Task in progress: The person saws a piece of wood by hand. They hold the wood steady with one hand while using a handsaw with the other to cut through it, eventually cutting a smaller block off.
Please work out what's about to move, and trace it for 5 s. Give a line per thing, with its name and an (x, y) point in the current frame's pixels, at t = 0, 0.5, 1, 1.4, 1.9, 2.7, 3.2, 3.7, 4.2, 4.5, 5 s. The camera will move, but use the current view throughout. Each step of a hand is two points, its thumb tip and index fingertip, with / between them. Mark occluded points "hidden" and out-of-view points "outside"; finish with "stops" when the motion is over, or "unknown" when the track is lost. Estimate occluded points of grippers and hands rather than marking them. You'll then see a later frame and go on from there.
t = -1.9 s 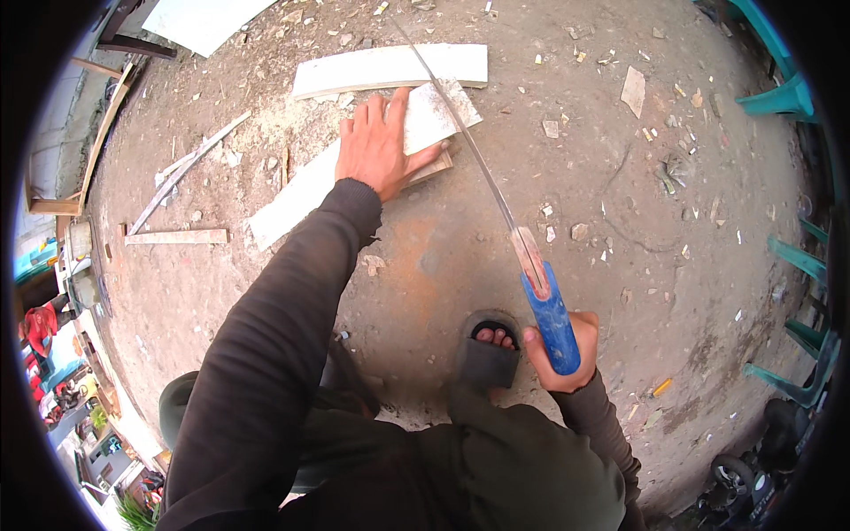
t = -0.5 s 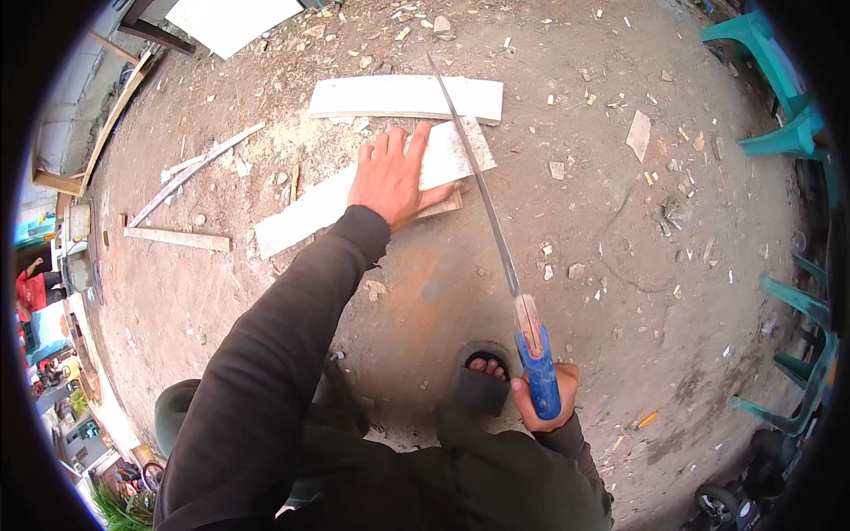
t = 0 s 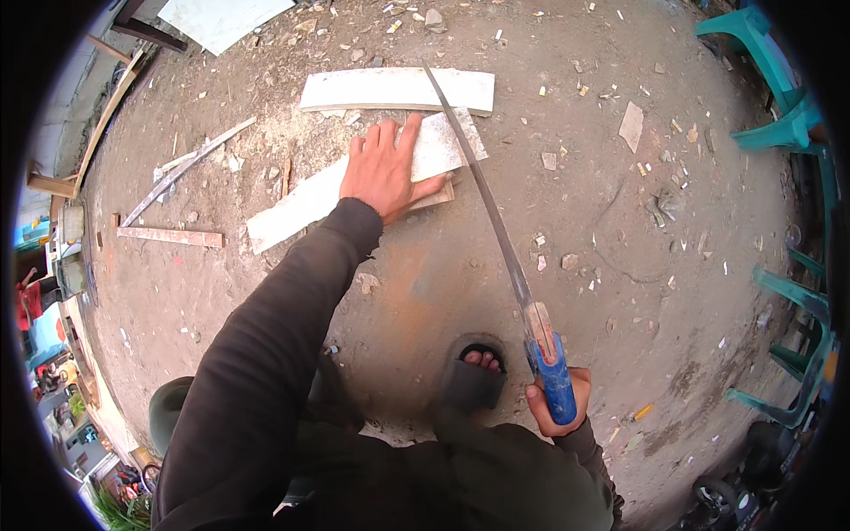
handsaw with blue handle: (521, 285) (510, 269) (504, 263) (499, 248) (506, 272) (493, 250) (508, 267) (512, 279) (516, 283) (502, 250) (515, 283)
right hand: (522, 383)/(534, 391) (507, 364)/(522, 373) (507, 364)/(511, 367) (505, 357)/(505, 353) (506, 369)/(514, 371) (496, 359)/(494, 350) (513, 365)/(515, 368) (516, 379)/(525, 384) (517, 376)/(527, 383) (508, 364)/(510, 363) (517, 383)/(527, 388)

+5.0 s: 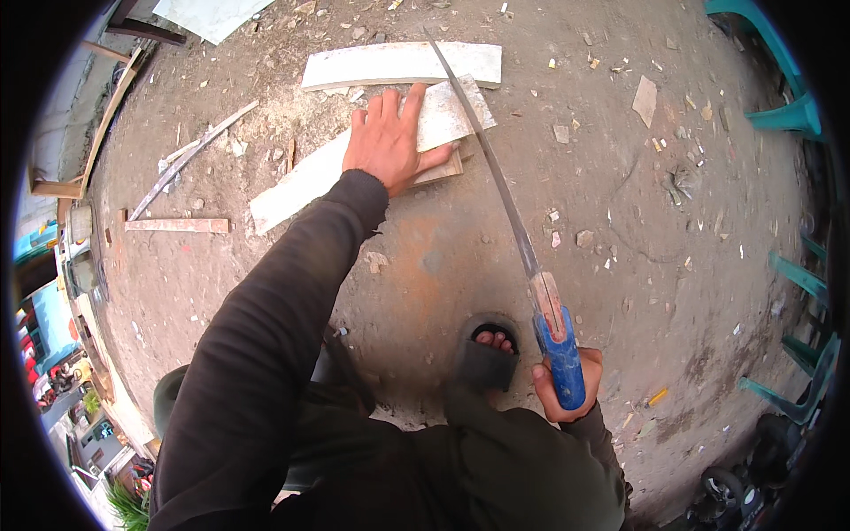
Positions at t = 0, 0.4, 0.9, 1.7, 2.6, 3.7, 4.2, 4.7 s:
handsaw with blue handle: (529, 259) (522, 255) (529, 259) (517, 247) (519, 233) (529, 245) (504, 228) (572, 213)
right hand: (531, 365)/(541, 370) (527, 358)/(534, 362) (531, 358)/(543, 366) (522, 347)/(531, 354) (522, 339)/(532, 346) (525, 349)/(538, 357) (503, 336)/(512, 335) (564, 344)/(570, 348)

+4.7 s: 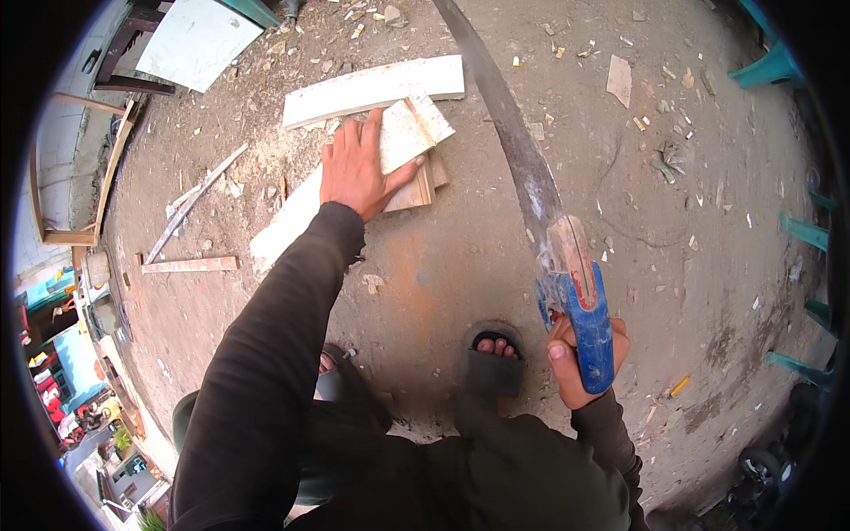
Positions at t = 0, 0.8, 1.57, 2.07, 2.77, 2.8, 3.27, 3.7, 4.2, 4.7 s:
handsaw with blue handle: (545, 212) (608, 242) (506, 203) (464, 153) (446, 143) (452, 154) (434, 143) (454, 157) (476, 211) (491, 226)
long white-faced wooden plank: (390, 142) (378, 155) (381, 147) (404, 145) (405, 139) (407, 142) (397, 144) (423, 144) (393, 132) (417, 139)
left hand: (412, 161)/(375, 109) (390, 198)/(374, 95) (377, 173)/(377, 137) (405, 168)/(393, 140) (408, 171)/(395, 144) (406, 175)/(396, 148) (404, 165)/(386, 140) (426, 165)/(411, 136) (412, 157)/(390, 131) (420, 163)/(396, 126)
right hand: (549, 349)/(558, 352) (604, 379)/(619, 373) (522, 360)/(531, 363) (485, 293)/(493, 302) (471, 284)/(482, 295) (476, 298)/(487, 307) (468, 276)/(488, 289) (483, 288)/(511, 312) (512, 367)/(531, 377) (506, 381)/(527, 395)

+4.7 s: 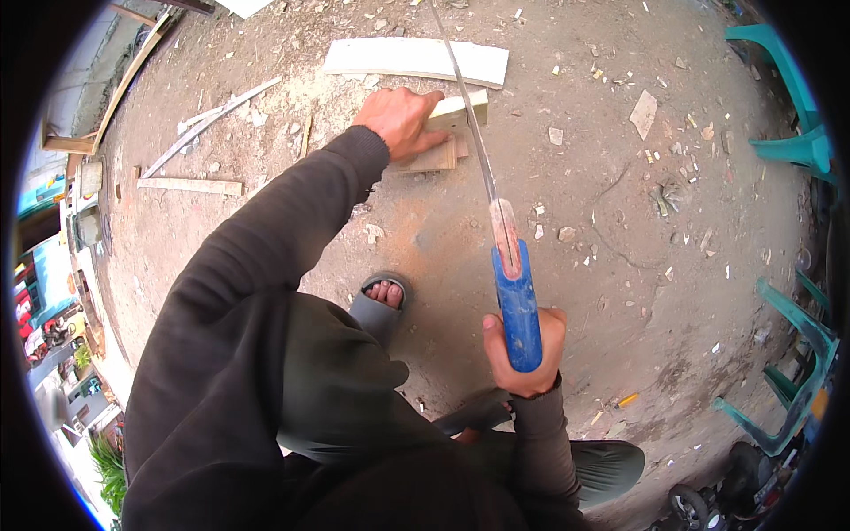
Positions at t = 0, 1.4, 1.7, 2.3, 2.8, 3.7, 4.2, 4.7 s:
handsaw with blue handle: (495, 202) (488, 99) (474, 99) (486, 104) (484, 113) (504, 213) (514, 303) (512, 308)
long white-faced wooden plank: (442, 113) (447, 112) (446, 114) (453, 113) (454, 115) (424, 100) (431, 111) (430, 114)
right hand: (483, 336)/(498, 351) (498, 218)/(509, 233) (487, 212)/(501, 224) (497, 220)/(510, 237) (494, 227)/(507, 248) (497, 346)/(509, 356) (510, 416)/(519, 420) (498, 449)/(512, 452)

